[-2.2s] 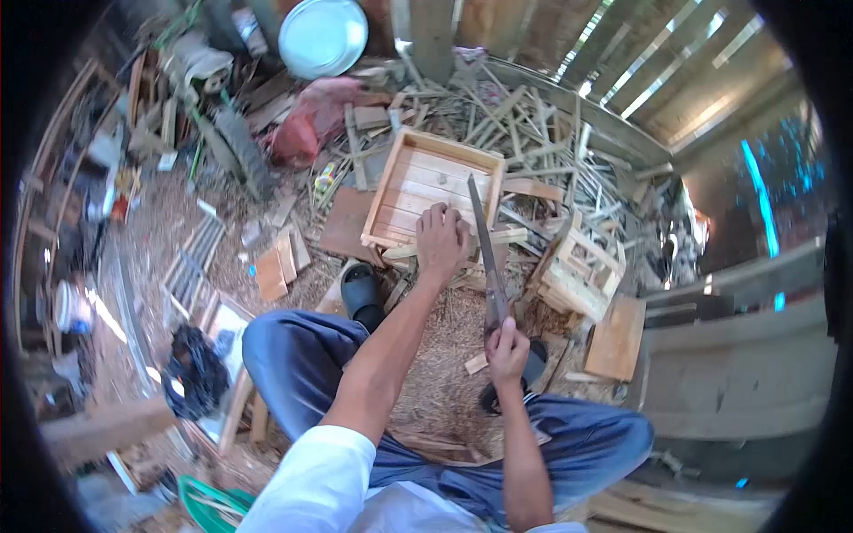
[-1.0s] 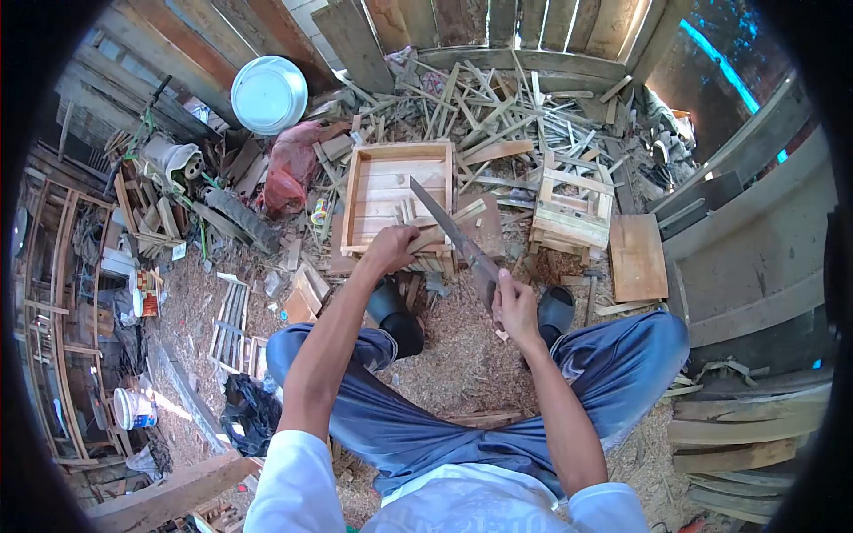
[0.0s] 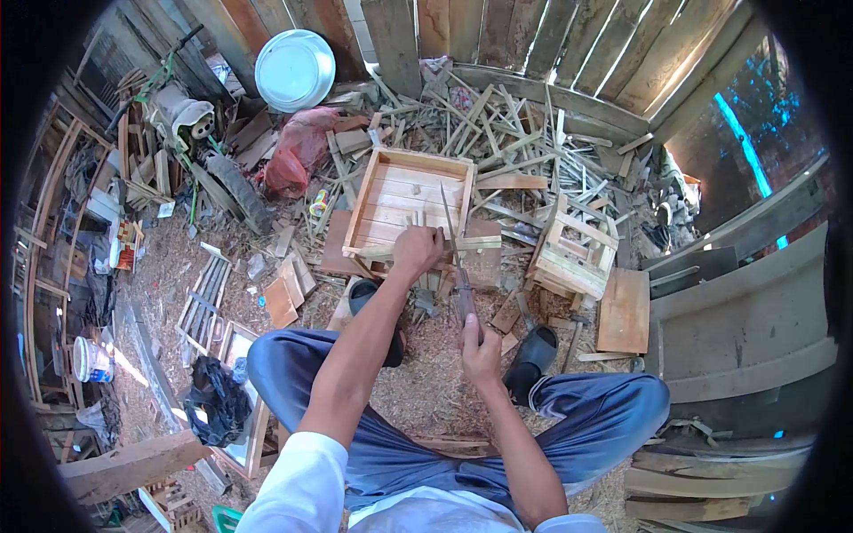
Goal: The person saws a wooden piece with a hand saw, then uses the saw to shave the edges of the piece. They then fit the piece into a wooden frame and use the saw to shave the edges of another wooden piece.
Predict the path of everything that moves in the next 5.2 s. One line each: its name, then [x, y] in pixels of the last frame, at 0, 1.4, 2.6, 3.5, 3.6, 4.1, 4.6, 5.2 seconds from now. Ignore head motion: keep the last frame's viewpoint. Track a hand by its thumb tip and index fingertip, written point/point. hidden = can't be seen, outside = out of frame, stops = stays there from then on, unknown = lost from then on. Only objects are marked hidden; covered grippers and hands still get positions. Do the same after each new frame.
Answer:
hand saw: [458, 269] [451, 241] [460, 277] [468, 301] [456, 261] [457, 256] [468, 303] [460, 277]
left hand: [444, 229]/[434, 242] [438, 219]/[432, 237] [438, 216]/[432, 236] [435, 213]/[430, 235] [437, 218]/[431, 239] [436, 217]/[429, 237] [436, 213]/[428, 232] [439, 219]/[432, 237]
right hand: [469, 316]/[463, 328] [462, 295]/[460, 312] [469, 334]/[467, 350] [481, 348]/[473, 368] [464, 307]/[462, 330] [463, 306]/[460, 328] [479, 353]/[472, 378] [467, 337]/[462, 357]

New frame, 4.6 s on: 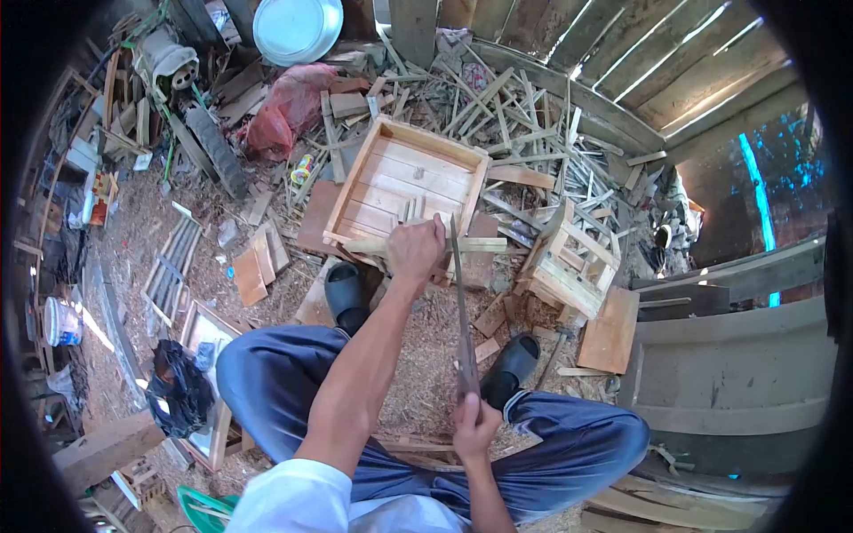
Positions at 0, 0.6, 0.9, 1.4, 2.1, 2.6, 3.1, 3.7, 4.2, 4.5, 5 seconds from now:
hand saw: [462, 320] [456, 289] [456, 257] [457, 236] [458, 245] [462, 258] [464, 314] [460, 243] [462, 267] [463, 256] [465, 289]
right hand: [469, 379]/[457, 402] [457, 358]/[447, 376] [459, 324]/[452, 347] [461, 300]/[449, 329] [461, 305]/[455, 330] [468, 312]/[453, 344] [467, 371]/[459, 384] [463, 305]/[456, 330] [462, 333]/[454, 356] [470, 313]/[456, 336] [472, 346]/[462, 367]

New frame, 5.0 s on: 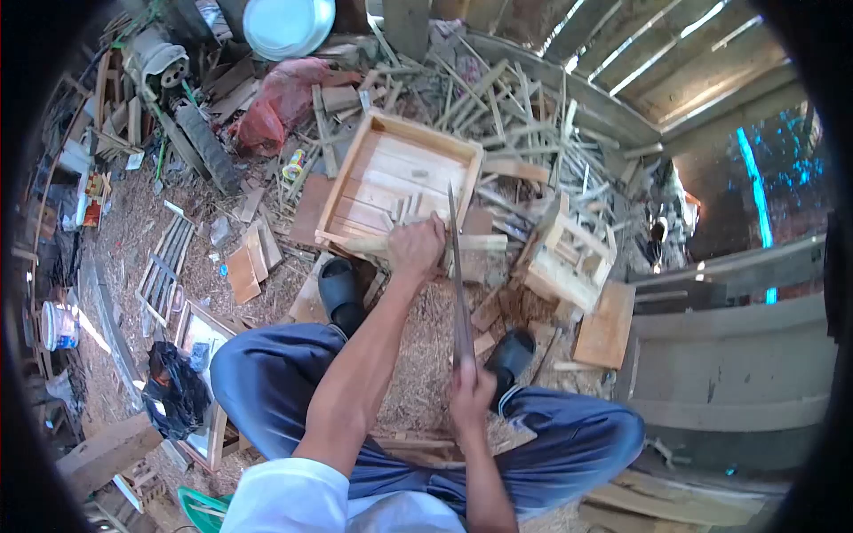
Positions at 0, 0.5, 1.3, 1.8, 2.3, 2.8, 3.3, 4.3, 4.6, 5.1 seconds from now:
hand saw: [458, 286] [456, 241] [459, 274] [467, 297] [461, 271] [482, 282] [584, 225] [646, 187] [581, 169] [578, 189]
thin pale wooden strip: [425, 244] [425, 238] [424, 240] [429, 234] [429, 235] [427, 237] [415, 197] [481, 224] [475, 209] [484, 216]
left hand: [438, 206]/[426, 227] [436, 209]/[427, 230] [437, 204]/[427, 225] [441, 202]/[430, 222] [442, 201]/[431, 221] [445, 207]/[435, 223] [458, 157]/[443, 192] [505, 242]/[503, 217] [528, 226]/[505, 211] [535, 231]/[505, 221]
right hand: [466, 344]/[457, 365] [468, 310]/[457, 340] [470, 342]/[459, 372] [483, 366]/[470, 391] [461, 334]/[456, 355] [507, 318]/[488, 354] [605, 337]/[571, 367] [620, 248]/[638, 239] [570, 246]/[591, 227] [572, 242]/[592, 232]

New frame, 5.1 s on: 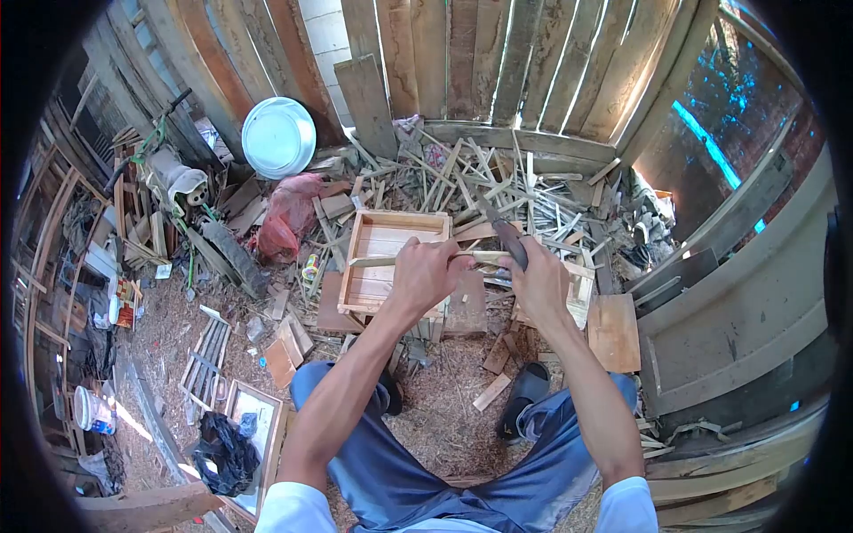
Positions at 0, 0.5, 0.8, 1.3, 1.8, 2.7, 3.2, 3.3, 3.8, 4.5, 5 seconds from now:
hand saw: [496, 220] [480, 236] [514, 207] [495, 265] [469, 300] [443, 311] [469, 307] [474, 295] [438, 295] [449, 317] [453, 293]
thin pale wooden strip: [437, 259] [432, 264] [421, 280] [421, 292] stops
left hand: [473, 258]/[453, 258] [463, 267]/[450, 261] [438, 276]/[430, 277] [432, 289]/[430, 285] [429, 288]/[426, 286] stops
right hand: [504, 257]/[520, 246] [499, 265]/[514, 256] [529, 237]/[533, 242] [533, 292]/[531, 318] [496, 339]/[501, 358] [451, 354]/[458, 360] [485, 349]/[478, 362] [484, 340]/[478, 354] [446, 333]/[452, 341] [458, 363]/[467, 373] [464, 327]/[468, 338]

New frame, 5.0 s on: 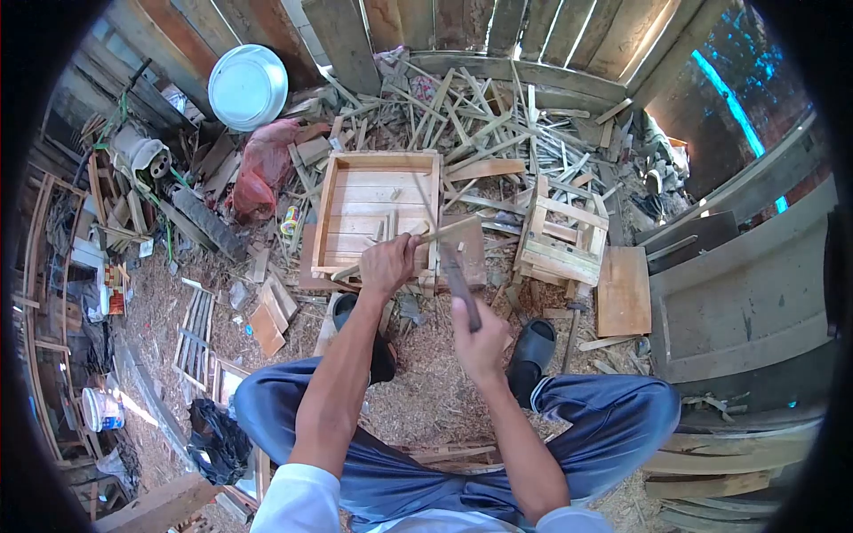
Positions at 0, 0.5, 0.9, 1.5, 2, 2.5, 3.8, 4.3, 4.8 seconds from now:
hand saw: [445, 253] [435, 283] [458, 316] [423, 250] [425, 253] [439, 286] [463, 279] [430, 275] [429, 268]
right hand: [460, 298]/[465, 309] [449, 348]/[454, 349] [482, 378]/[486, 389] [440, 299]/[447, 309] [436, 303]/[444, 314] [456, 347]/[461, 359] [485, 333]/[482, 352] [446, 334]/[452, 346] [447, 331]/[451, 340]

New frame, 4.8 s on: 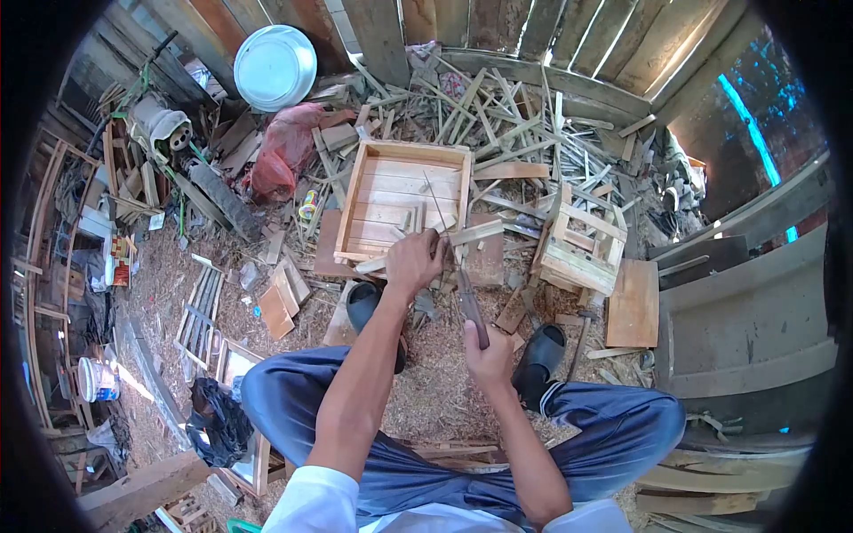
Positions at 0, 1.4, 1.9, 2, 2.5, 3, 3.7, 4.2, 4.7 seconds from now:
hand saw: [457, 264] [470, 310] [470, 302] [456, 255] [456, 262] [470, 305] [452, 250] [468, 287] [474, 312]
left hand: [443, 240]/[432, 241] [442, 233]/[431, 239] [437, 229]/[429, 243] [438, 227]/[430, 241] [441, 232]/[431, 247] [436, 223]/[430, 239] [437, 227]/[431, 243] [435, 222]/[428, 246] [433, 219]/[427, 240]
right hand: [471, 327]/[472, 337] [478, 363]/[480, 363] [481, 362]/[484, 376] [468, 315]/[470, 329] [468, 319]/[472, 333] [481, 365]/[482, 375] [466, 296]/[469, 317] [482, 345]/[485, 364] [483, 361]/[485, 377]

